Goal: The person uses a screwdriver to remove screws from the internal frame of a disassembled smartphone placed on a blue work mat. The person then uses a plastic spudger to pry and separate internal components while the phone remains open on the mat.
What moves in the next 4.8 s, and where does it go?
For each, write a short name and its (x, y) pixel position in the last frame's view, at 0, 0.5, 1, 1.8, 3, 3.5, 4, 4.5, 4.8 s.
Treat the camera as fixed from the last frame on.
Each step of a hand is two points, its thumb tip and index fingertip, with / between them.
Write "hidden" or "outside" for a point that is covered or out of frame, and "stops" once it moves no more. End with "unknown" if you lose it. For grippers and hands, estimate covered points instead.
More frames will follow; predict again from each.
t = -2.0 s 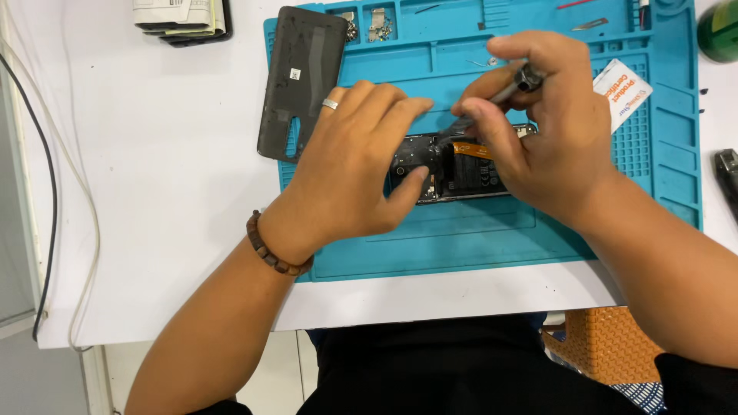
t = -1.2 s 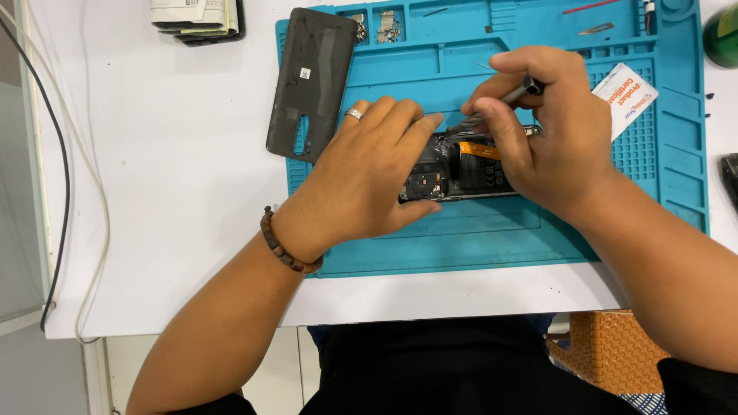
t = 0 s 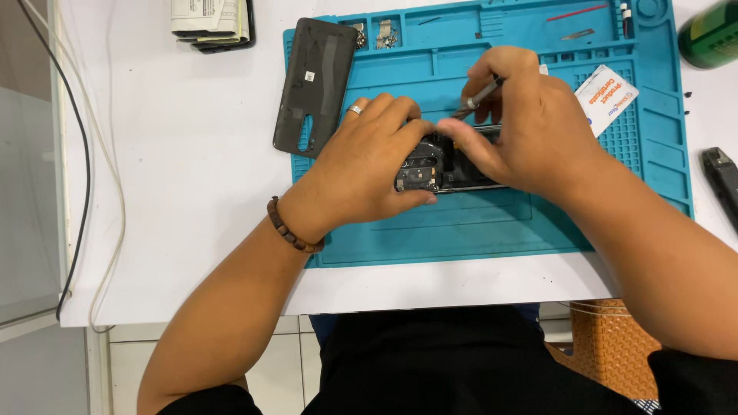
right hand: (442, 131)/(482, 76) (459, 125)/(466, 93) (445, 124)/(463, 99) (450, 126)/(469, 97) (442, 129)/(483, 85) (468, 125)/(472, 96) (459, 122)/(480, 92) (447, 123)/(485, 87) (461, 120)/(479, 92)

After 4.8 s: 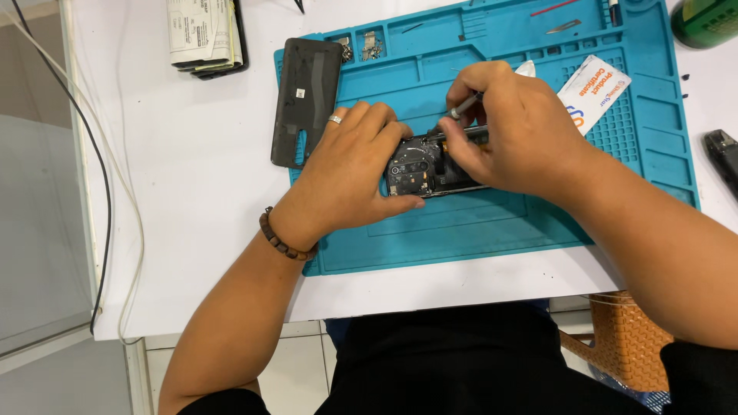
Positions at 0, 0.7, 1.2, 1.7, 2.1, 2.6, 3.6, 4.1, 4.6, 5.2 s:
right hand: (446, 124)/(460, 95) (448, 125)/(461, 94) (434, 127)/(460, 81) (431, 139)/(457, 78) (445, 126)/(456, 84) (437, 126)/(462, 79) (433, 137)/(452, 97) (448, 134)/(451, 101) (450, 125)/(458, 88) (435, 134)/(456, 98)

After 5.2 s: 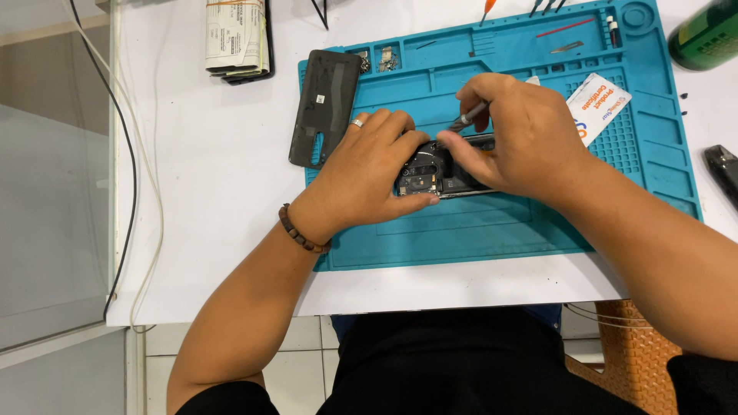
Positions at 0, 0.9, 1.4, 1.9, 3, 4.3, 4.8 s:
gray precision screwdriver: (465, 119) (468, 116) (467, 109) (460, 116) (461, 128) stops
left hand: (438, 202)/(426, 144) (426, 149)/(422, 144) (406, 131)/(406, 133) (410, 126)/(413, 121) (420, 164)/(423, 144) stops
right hand: (444, 138)/(464, 105) (461, 122)/(479, 92) (459, 117)/(477, 84) (453, 126)/(467, 92) (454, 135)/(463, 99) (453, 152)/(452, 130) (452, 143)/(458, 117)

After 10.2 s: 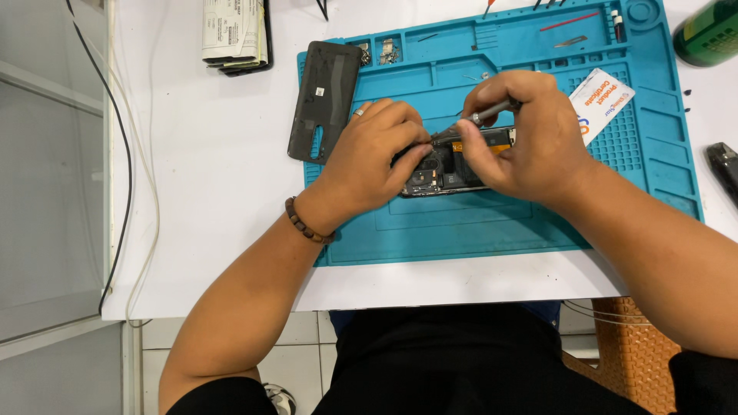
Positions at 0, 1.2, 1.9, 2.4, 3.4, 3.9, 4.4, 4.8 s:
gray precision screwdriver: (475, 118) (471, 130) (463, 152) (448, 168) (454, 162) stops
left hand: (429, 145)/(425, 150) (413, 138)/(412, 135) (423, 159)/(423, 145) stops
right hand: (460, 126)/(481, 99) (460, 135)/(471, 118) (450, 156)/(457, 132) (435, 182)/(444, 165) (437, 183)/(446, 150) (448, 172)/(448, 149) (442, 163)/(454, 139) (432, 182)/(457, 144)

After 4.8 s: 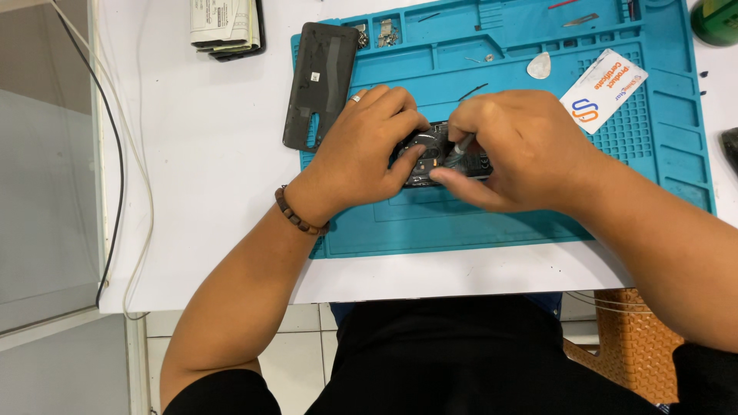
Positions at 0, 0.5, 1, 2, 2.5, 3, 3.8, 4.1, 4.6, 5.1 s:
right hand: (432, 173)/(459, 133) (455, 161)/(457, 135) (446, 158)/(457, 137) (447, 170)/(455, 139) (449, 161)/(455, 134) (438, 157)/(455, 129) (444, 163)/(455, 143) (434, 179)/(449, 140) (449, 161)/(454, 136) (438, 161)/(453, 142)

